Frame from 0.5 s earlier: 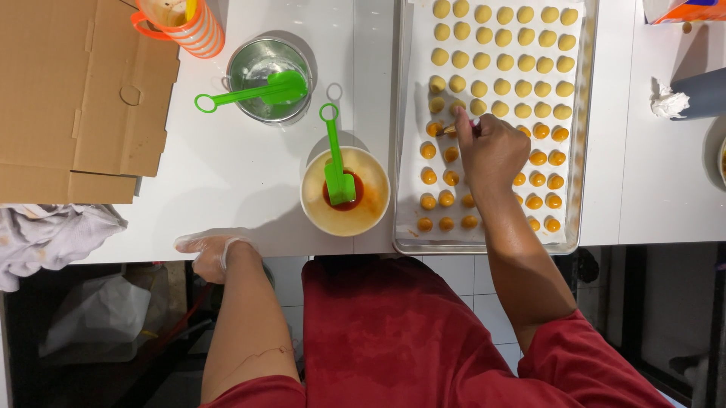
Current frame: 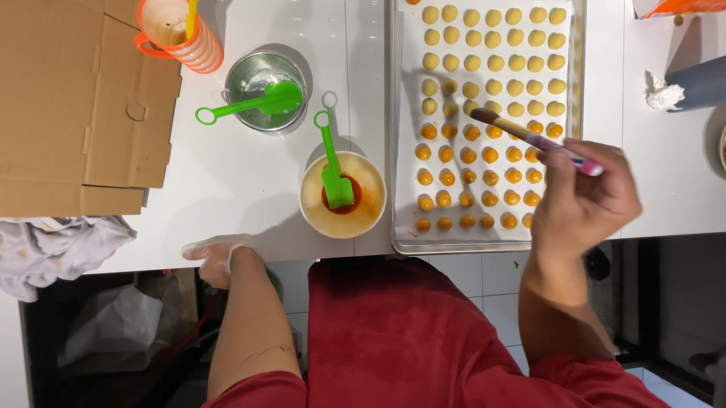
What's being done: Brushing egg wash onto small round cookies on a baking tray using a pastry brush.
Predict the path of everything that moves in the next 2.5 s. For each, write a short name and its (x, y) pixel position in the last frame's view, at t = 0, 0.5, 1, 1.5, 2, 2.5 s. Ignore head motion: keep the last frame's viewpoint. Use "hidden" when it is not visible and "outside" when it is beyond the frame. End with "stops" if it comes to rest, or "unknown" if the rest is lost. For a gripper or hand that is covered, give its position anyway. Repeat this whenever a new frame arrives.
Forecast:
pastry brush with pink and white handle: hidden (461, 139) (449, 140) (456, 117) (424, 190) hidden

